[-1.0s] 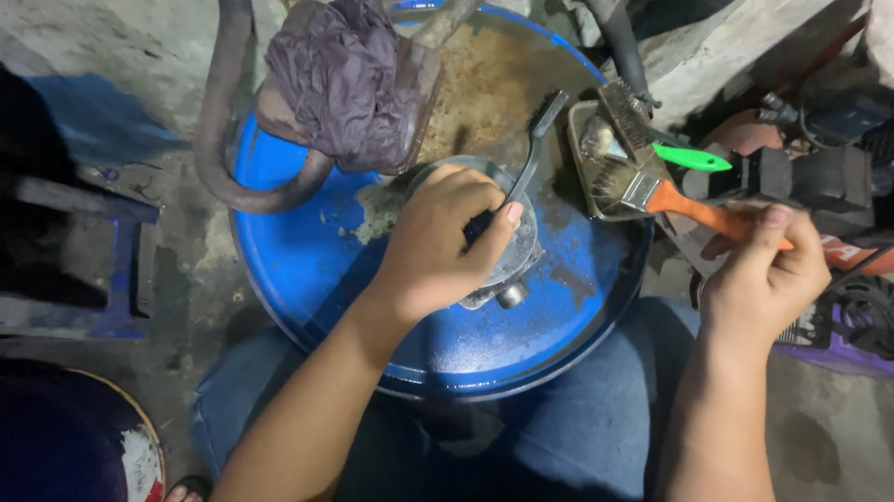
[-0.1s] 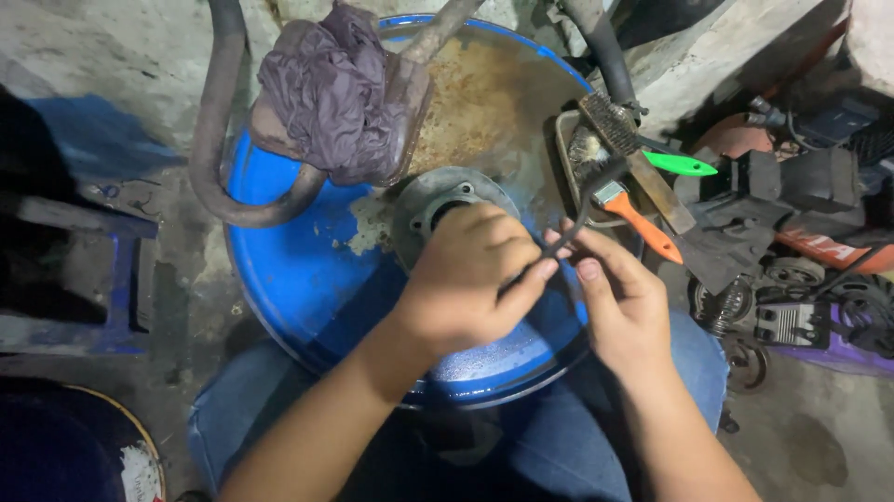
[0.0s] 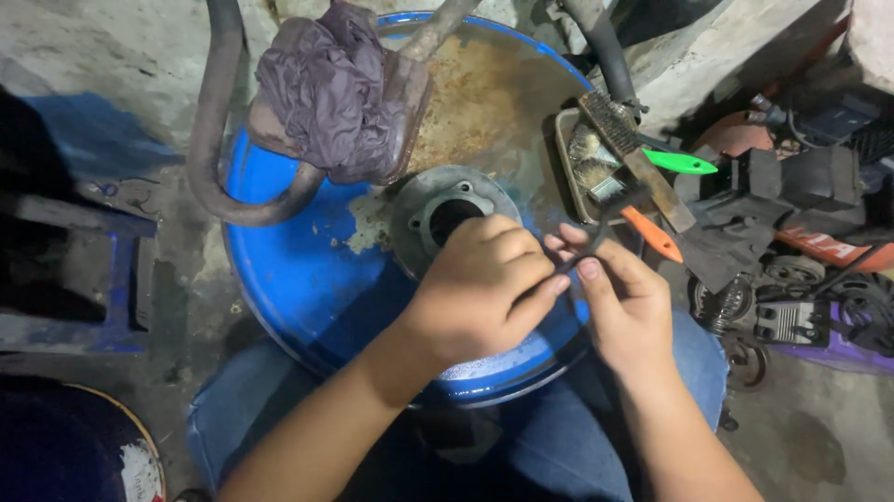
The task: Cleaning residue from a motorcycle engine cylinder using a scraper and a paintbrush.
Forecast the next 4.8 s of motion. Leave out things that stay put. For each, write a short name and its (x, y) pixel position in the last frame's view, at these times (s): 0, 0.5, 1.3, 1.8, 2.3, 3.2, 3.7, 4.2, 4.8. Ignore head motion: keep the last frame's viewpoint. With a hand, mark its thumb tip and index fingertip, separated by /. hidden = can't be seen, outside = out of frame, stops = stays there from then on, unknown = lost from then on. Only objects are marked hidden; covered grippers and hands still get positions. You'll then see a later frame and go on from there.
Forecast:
slim dark gray scraper brush: (578, 258) (608, 252) (570, 285) (567, 290) (571, 285) (585, 257) (589, 297) (588, 302) (549, 289)
left hand: (564, 279)/(547, 281) (497, 222)/(501, 189) (495, 225)/(491, 197) (495, 223)/(492, 197) (479, 212)/(491, 197) (485, 220)/(490, 199) (464, 221)/(494, 197) stops
right hand: (582, 262)/(569, 233) (606, 245)/(582, 235) (549, 291)/(561, 290) (547, 295)/(553, 298) (548, 290)/(570, 289) (599, 263)/(568, 250) (581, 302)/(565, 275) (600, 299)/(558, 306) (557, 281)/(542, 282)

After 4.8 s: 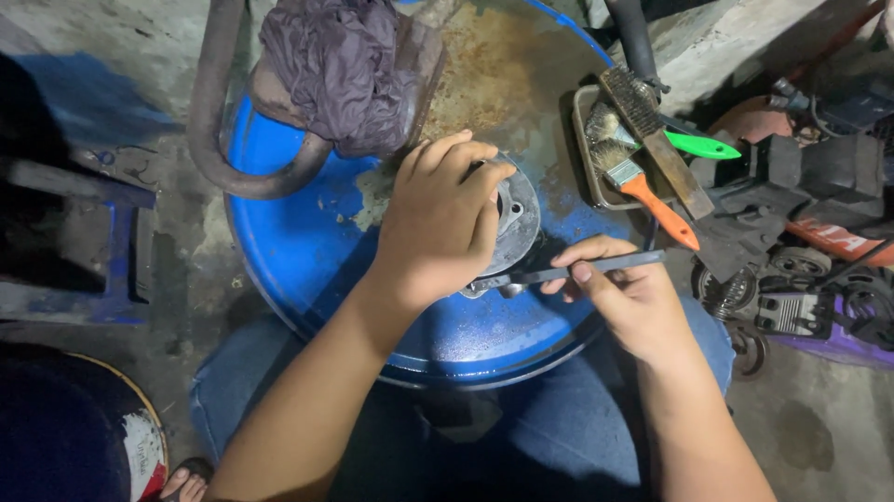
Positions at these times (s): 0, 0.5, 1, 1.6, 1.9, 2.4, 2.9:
slim dark gray scraper brush: (564, 272) (563, 264) (576, 263) (616, 240) (597, 251) (608, 243) (594, 251)
left hand: (485, 196)/(510, 173) (487, 194)/(509, 172) (485, 198)/(511, 175) (483, 200)/(512, 175) (483, 201)/(514, 179) (495, 208)/(514, 185) (506, 209)/(510, 189)
right hand: (573, 264)/(556, 264) (573, 258)/(561, 251) (587, 259)/(579, 256) (627, 233)/(611, 231) (607, 246)/(589, 245) (621, 233)/(604, 234) (606, 244)/(588, 245)

